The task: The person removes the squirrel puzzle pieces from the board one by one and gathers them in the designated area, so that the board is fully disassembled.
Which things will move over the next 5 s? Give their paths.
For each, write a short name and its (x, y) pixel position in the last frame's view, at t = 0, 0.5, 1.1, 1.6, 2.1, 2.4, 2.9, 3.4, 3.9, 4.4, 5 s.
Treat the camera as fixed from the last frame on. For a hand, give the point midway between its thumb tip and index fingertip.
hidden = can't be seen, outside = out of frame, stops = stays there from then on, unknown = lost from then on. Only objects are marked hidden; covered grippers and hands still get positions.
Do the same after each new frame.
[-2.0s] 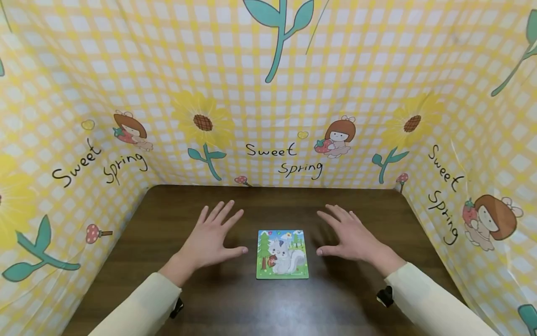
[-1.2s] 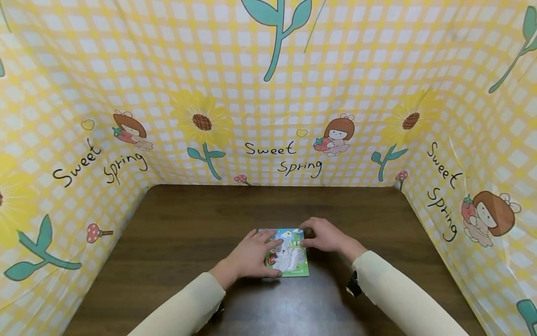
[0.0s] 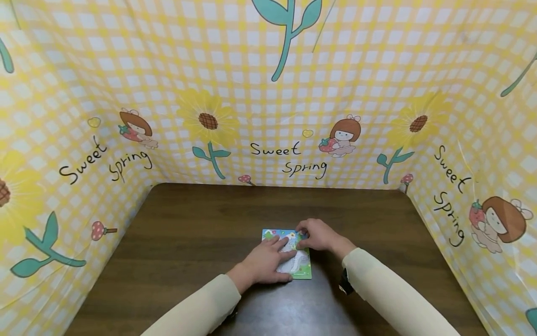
green and blue corner puzzle piece: (300, 238) (300, 238) (300, 238) (300, 238) (300, 238) (301, 236) (301, 236) (301, 237) (317, 236) (356, 239) (367, 239)
right hand: (287, 238) (291, 239) (286, 239) (286, 239) (287, 240) (289, 239) (290, 238) (293, 234) (310, 229) (346, 232) (357, 232)

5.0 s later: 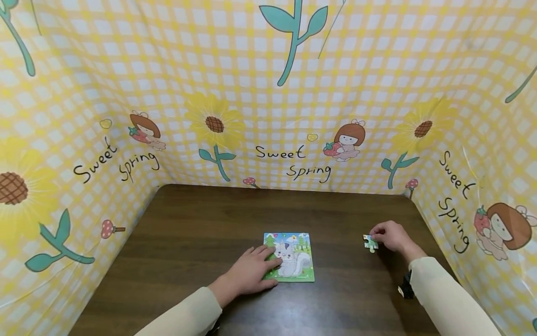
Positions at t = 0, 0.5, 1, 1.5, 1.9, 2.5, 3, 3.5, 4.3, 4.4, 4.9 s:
blue sky puzzle piece: (287, 239) (287, 239) (287, 239) (287, 239) (287, 239) (287, 239) (286, 238) (286, 237) (292, 234) (300, 231) (330, 233)
right hand: (360, 236) (361, 236) (346, 228) (303, 235) (286, 239) (282, 241) (280, 241) (281, 239) (289, 229) (295, 227) (326, 229)

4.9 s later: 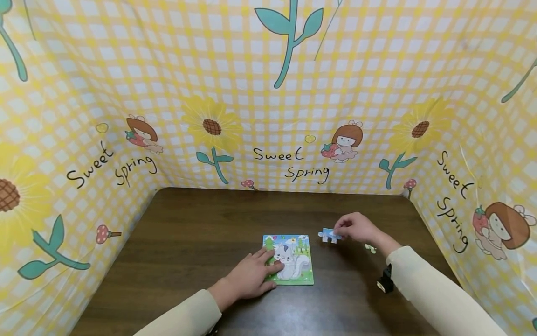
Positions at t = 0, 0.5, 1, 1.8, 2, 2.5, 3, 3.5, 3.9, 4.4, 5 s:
blue sky puzzle piece: (329, 234) (343, 240) stops
right hand: (325, 230) (339, 235) (340, 237) (334, 231) (320, 228) (281, 238) (270, 243) (266, 242) stops

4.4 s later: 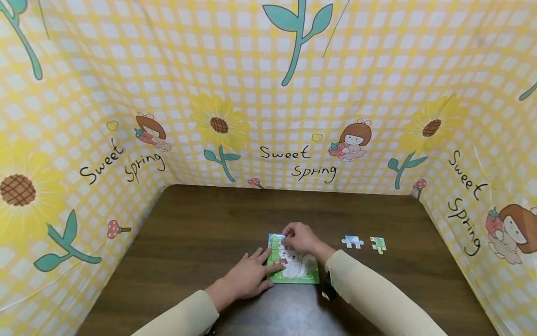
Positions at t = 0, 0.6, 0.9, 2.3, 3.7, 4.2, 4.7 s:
green treetop corner puzzle piece: (275, 241) (275, 241) (276, 240) (320, 234) (329, 238) stops
left hand: (271, 273) (269, 271) (267, 268) (271, 270) (270, 271) (286, 278) (287, 277)
right hand: (273, 237) (273, 236) (274, 237) (312, 226) (321, 231) (301, 249) (296, 254)

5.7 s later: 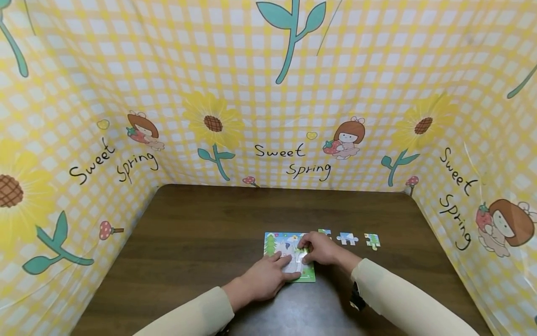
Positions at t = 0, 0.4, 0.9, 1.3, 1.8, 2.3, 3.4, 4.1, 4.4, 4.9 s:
squirrel tail puzzle piece: (303, 256) (303, 256) (302, 254) (303, 255) (334, 250) (375, 261) stops
left hand: (285, 277) (285, 277) (284, 277) (284, 277) (284, 277) (283, 277) (284, 277) (273, 279) (273, 284) (274, 284)
right hand: (292, 254) (292, 253) (294, 249) (296, 246) (328, 239) (365, 253) (368, 256) (325, 242) (295, 244) (283, 250)

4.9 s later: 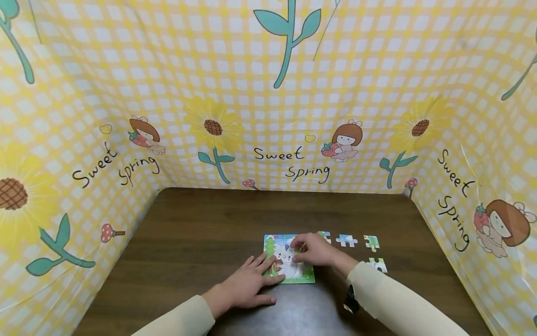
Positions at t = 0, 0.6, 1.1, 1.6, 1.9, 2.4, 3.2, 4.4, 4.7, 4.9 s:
squirrel face puzzle piece: (288, 258) (288, 258) (287, 257) (287, 256) (286, 256) (288, 255) (334, 255) (352, 265) stops
right hand: (282, 252) (279, 254) (279, 255) (278, 253) (278, 253) (280, 244) (324, 243) (339, 255) stops

